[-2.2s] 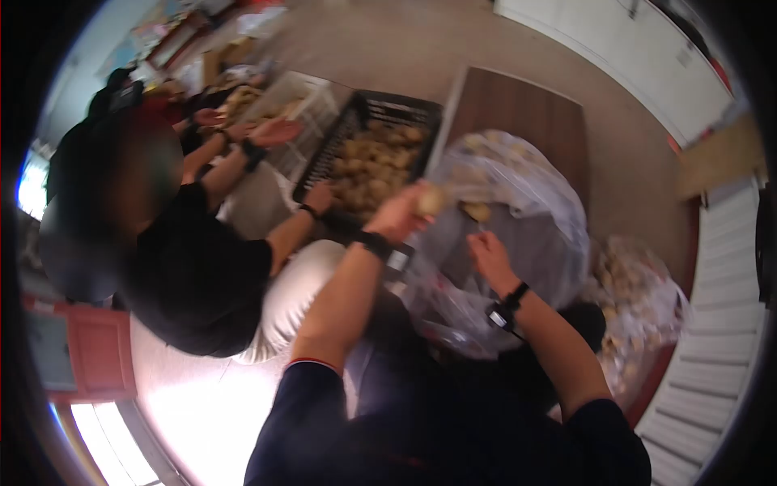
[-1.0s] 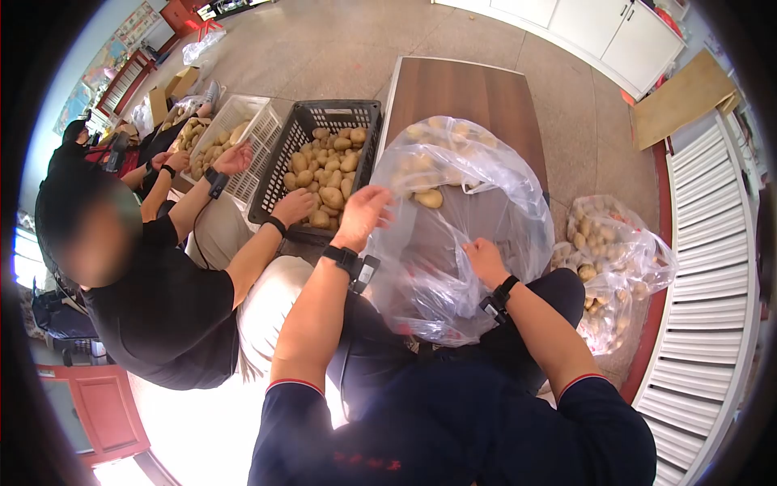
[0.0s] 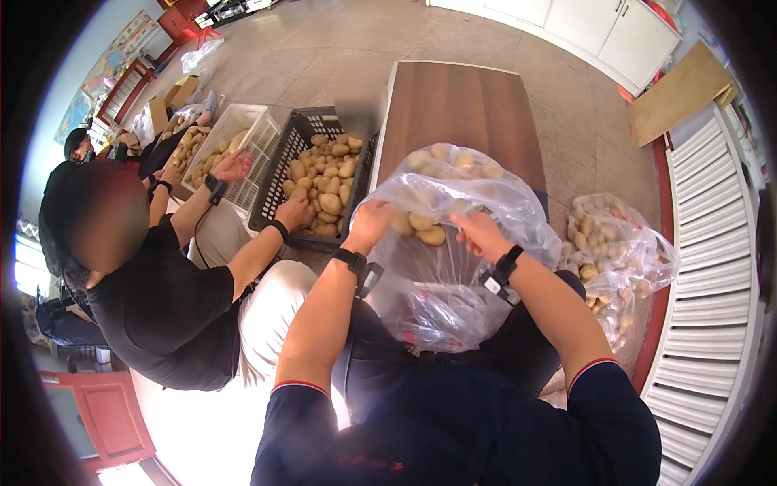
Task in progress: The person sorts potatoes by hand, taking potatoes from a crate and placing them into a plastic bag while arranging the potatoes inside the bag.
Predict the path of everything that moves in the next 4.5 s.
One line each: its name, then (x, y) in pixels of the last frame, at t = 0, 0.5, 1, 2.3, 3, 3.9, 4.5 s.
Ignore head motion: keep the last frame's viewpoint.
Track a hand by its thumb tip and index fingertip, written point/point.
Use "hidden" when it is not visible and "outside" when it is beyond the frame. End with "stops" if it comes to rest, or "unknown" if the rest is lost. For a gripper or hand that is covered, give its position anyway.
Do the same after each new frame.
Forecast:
large clear plastic bag: (454, 245) (460, 237) (447, 234) (423, 252) (416, 243) (421, 247) (442, 243)
left hand: (392, 207)/(388, 206) (385, 202)/(387, 193) (373, 228)/(374, 223) (318, 277)/(326, 283) (282, 330)/(290, 321) (312, 313)/(324, 307) (391, 252)/(402, 248)
right hand: (453, 222)/(460, 232) (468, 168)/(459, 169) (467, 162)/(475, 154) (444, 207)/(442, 195) (413, 203)/(407, 201) (422, 228)/(414, 223) (426, 208)/(426, 207)

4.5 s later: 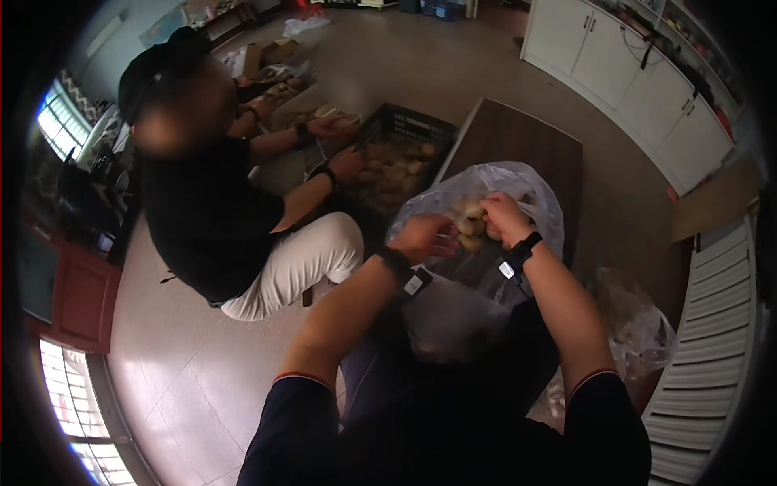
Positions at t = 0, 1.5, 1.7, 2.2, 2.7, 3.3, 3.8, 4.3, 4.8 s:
round yellow potato: (493, 228) (465, 221) (457, 224) (416, 185) (392, 191) hidden hidden hidden hidden
oval yellow potato: hidden hidden hidden (470, 233) (470, 239) (472, 236) (462, 233) (460, 226) (419, 180)
left hand: (447, 220)/(454, 223) (448, 201)/(451, 210) (457, 227)/(466, 217) (412, 175)/(419, 178) (397, 192)/(391, 189) (423, 178)/(427, 181) (465, 214)/(462, 223) (465, 212)/(466, 221) (409, 173)/(418, 174)
right hand: (482, 202)/(481, 204) (472, 210)/(466, 216) (466, 213)/(463, 219) (474, 242)/(473, 229) (474, 253)/(473, 234) (470, 238)/(475, 232) (467, 223)/(464, 231) (471, 220)/(463, 221) (480, 229)/(476, 229)

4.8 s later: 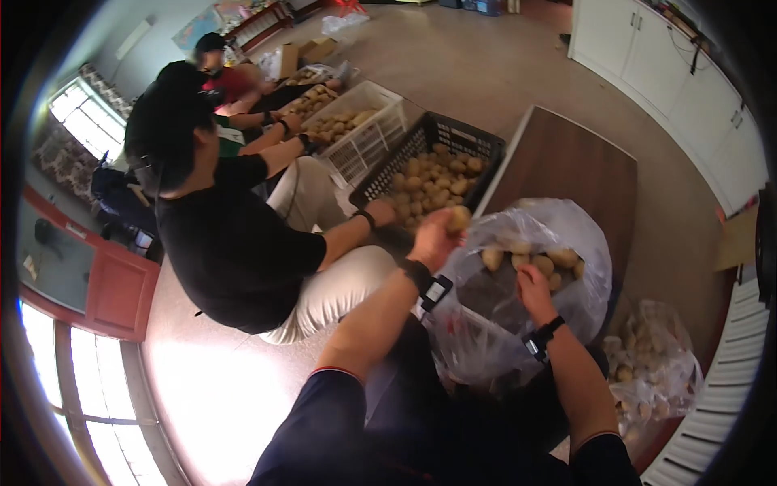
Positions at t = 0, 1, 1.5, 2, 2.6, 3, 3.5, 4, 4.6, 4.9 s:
medium oval potato: (543, 264) (538, 264) (528, 282) (515, 273) (497, 280) (479, 252) (430, 224) (421, 212) hidden hidden
small yellow potato: (555, 281) (555, 281) (555, 281) (555, 281) (555, 281) (547, 273) hidden hidden (509, 272) (505, 272)
left hand: (447, 212)/(457, 211) (421, 214)/(424, 210) (456, 226)/(461, 229) (486, 247)/(488, 251) (502, 288)/(506, 275) (478, 234)/(484, 243) (421, 211)/(429, 213) (420, 221)/(417, 212) (503, 257)/(500, 244) (513, 279)/(513, 268)
right hand: (521, 273)/(517, 270) (537, 277)/(541, 258) (524, 295)/(534, 271) (524, 269)/(515, 268) (511, 273)/(507, 292) (542, 279)/(548, 268) (538, 293)/(544, 280) (529, 278)/(528, 274) (521, 265)/(506, 270) (516, 272)/(507, 281)

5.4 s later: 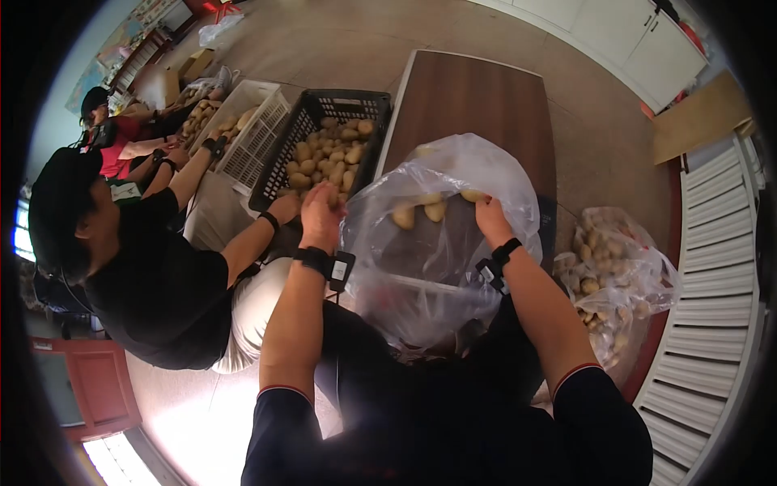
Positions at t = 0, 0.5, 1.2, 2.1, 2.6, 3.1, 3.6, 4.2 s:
small yellow potato: (331, 196) (314, 195) hidden hidden hidden hidden hidden hidden
large oblong potato: (475, 194) (475, 197) (464, 204) (412, 232) (354, 201) (318, 198) (318, 185) (319, 190)
left hand: (327, 185)/(330, 179) (315, 194)/(309, 187) (375, 199)/(381, 208) (406, 211)/(419, 222) (337, 178)/(363, 181) (326, 196)/(313, 190) (307, 192)/(320, 191) (390, 219)/(394, 223)
right hand: (481, 199)/(481, 197) (478, 200)/(482, 198) (462, 218)/(474, 196) (422, 224)/(417, 236) (434, 216)/(434, 226) (433, 234)/(438, 229) (434, 238)/(439, 231) (424, 210)/(431, 192)

